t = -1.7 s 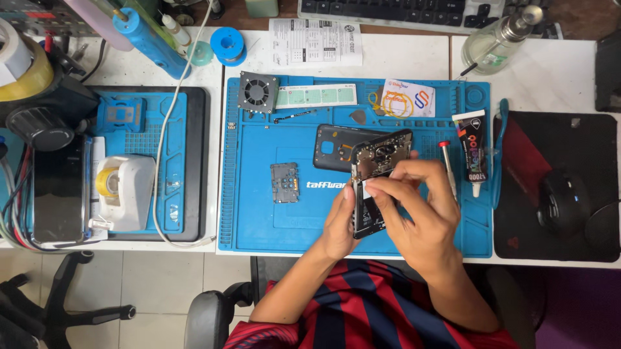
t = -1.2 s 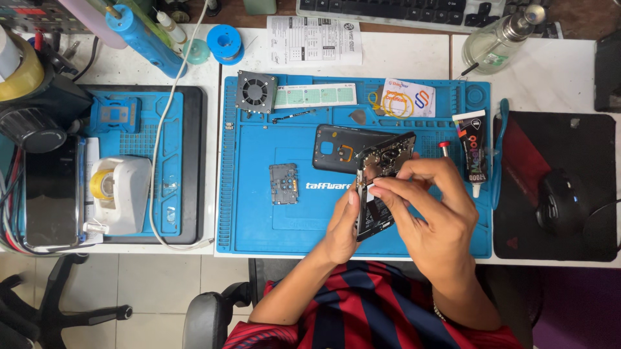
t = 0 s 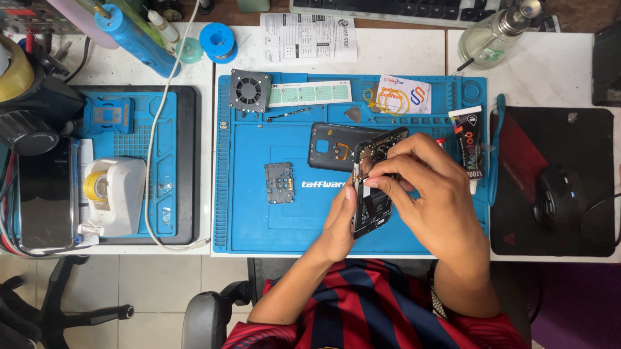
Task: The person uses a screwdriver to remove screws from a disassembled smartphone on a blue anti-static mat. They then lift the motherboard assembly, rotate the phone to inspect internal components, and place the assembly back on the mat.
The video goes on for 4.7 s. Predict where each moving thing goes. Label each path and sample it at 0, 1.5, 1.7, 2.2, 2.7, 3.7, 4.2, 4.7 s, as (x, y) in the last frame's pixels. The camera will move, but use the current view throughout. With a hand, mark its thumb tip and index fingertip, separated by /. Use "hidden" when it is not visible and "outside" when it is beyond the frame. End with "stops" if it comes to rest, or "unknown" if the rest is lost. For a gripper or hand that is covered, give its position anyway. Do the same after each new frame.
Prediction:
disassembled black smartphone: (376, 182) (388, 202) (389, 205) (396, 205) (402, 206) (399, 207) (381, 196) (380, 177)
left hand: (347, 186)/(375, 164) (365, 220)/(383, 189) (371, 222)/(389, 197) (378, 227)/(396, 193) (383, 234)/(397, 204) (375, 224)/(395, 196) (347, 201)/(378, 182) (348, 179)/(392, 161)
right hand: (371, 180)/(376, 169) (378, 219)/(399, 196) (385, 213)/(417, 192) (387, 213)/(418, 157) (391, 219)/(424, 176) (395, 209)/(438, 145) (404, 189)/(418, 181) (404, 168)/(412, 151)

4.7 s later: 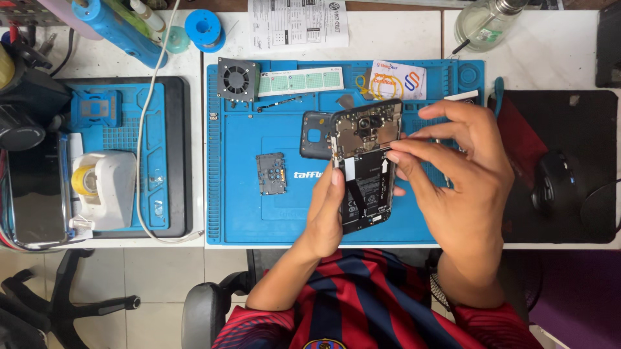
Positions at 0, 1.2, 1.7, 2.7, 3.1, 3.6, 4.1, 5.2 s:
disassembled black smartphone: (367, 165) (362, 161) (361, 163) (366, 169) (372, 175) (377, 178) (389, 183) (393, 195)
left hand: (333, 167)/(381, 148) (335, 177)/(365, 149) (332, 179)/(360, 149) (338, 188)/(363, 157) (351, 191)/(369, 162) (360, 200)/(375, 178) (364, 194)/(384, 161) (362, 203)/(388, 169)
right hand: (391, 155)/(398, 137) (393, 158)/(398, 145) (375, 187)/(389, 168) (359, 194)/(373, 179) (367, 179)/(404, 107) (365, 191)/(387, 133) (369, 183)/(403, 124) (376, 191)/(414, 112)

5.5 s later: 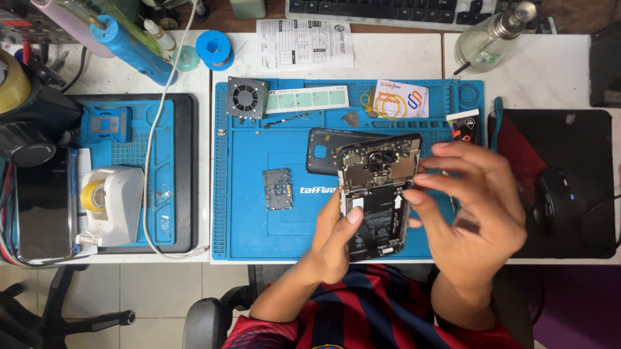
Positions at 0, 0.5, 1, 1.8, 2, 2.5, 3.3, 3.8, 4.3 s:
left hand: (355, 209)/(383, 180) (353, 214)/(374, 186) (344, 196)/(389, 162) (350, 214)/(369, 181) (353, 222)/(375, 191) (357, 217)/(379, 192) (362, 203)/(384, 180) (357, 194)/(388, 170) (367, 199)/(395, 177)
right hand: (402, 184)/(427, 161) (395, 200)/(411, 181) (399, 212)/(419, 223) (394, 209)/(417, 197) (399, 197)/(436, 153) (404, 189)/(418, 151) (399, 178)/(406, 150) (401, 178)/(402, 133) (403, 185)/(403, 140)

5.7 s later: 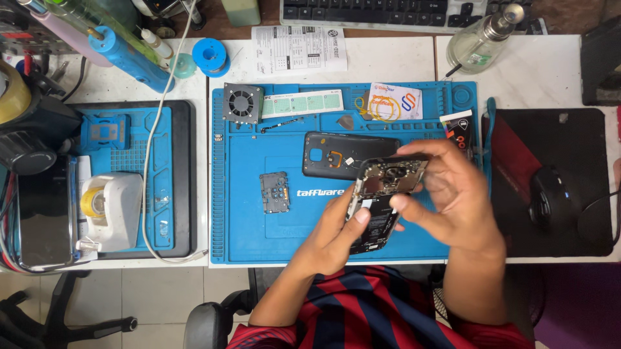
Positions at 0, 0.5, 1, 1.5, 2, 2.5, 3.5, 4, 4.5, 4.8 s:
left hand: (368, 211)/(388, 183) (374, 219)/(378, 166) (373, 216)/(381, 170) (375, 215)/(372, 158) (376, 216)/(377, 160) (371, 215)/(372, 159) (369, 216)/(371, 161) (373, 216)/(373, 162) (367, 206)/(368, 164) (357, 190)/(367, 178)
right hand: (397, 202)/(404, 153) (379, 201)/(404, 158) (377, 199)/(408, 161) (376, 197)/(396, 165) (374, 199)/(398, 163) (372, 197)/(391, 155) (381, 195)/(392, 152) (382, 193)/(396, 159) (375, 193)/(388, 157) (370, 198)/(379, 150)

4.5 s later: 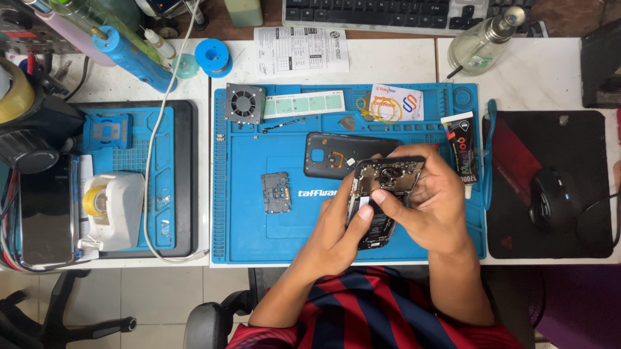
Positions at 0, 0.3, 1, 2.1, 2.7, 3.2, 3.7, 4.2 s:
disassembled black smartphone: (382, 201) (375, 201) (369, 198) (371, 199) (376, 202) (386, 197) (368, 168) (363, 167)
left hand: (369, 206)/(371, 163) (360, 190)/(369, 178) (354, 186)/(364, 166) (354, 185)/(366, 170) (338, 191)/(367, 156) (377, 218)/(388, 168) (390, 202)/(358, 149) (388, 199)/(350, 150)
right hand: (377, 193)/(391, 157) (372, 198)/(381, 150) (382, 187)/(386, 133) (384, 186)/(385, 134) (405, 156)/(393, 140) (409, 148)/(398, 124) (388, 194)/(382, 160) (386, 187)/(379, 165)

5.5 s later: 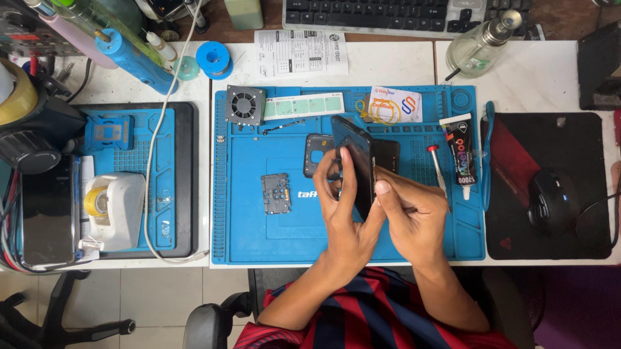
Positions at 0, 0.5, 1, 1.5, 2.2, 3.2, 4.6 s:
disassembled black smartphone: (356, 167) (355, 167) (354, 168) (356, 168) (356, 169) (359, 168) (379, 163)
left hand: (385, 197)/(345, 150) (384, 191)/(345, 150) (383, 191)/(344, 151) (383, 192)/(346, 151) (383, 192)/(347, 151) (393, 192)/(315, 154) (396, 202)/(342, 145)
right hand: (381, 183)/(375, 166) (378, 180)/(374, 163) (378, 179)/(373, 165) (379, 180)/(374, 164) (381, 180)/(375, 165) (389, 181)/(378, 166) (418, 152)/(394, 150)

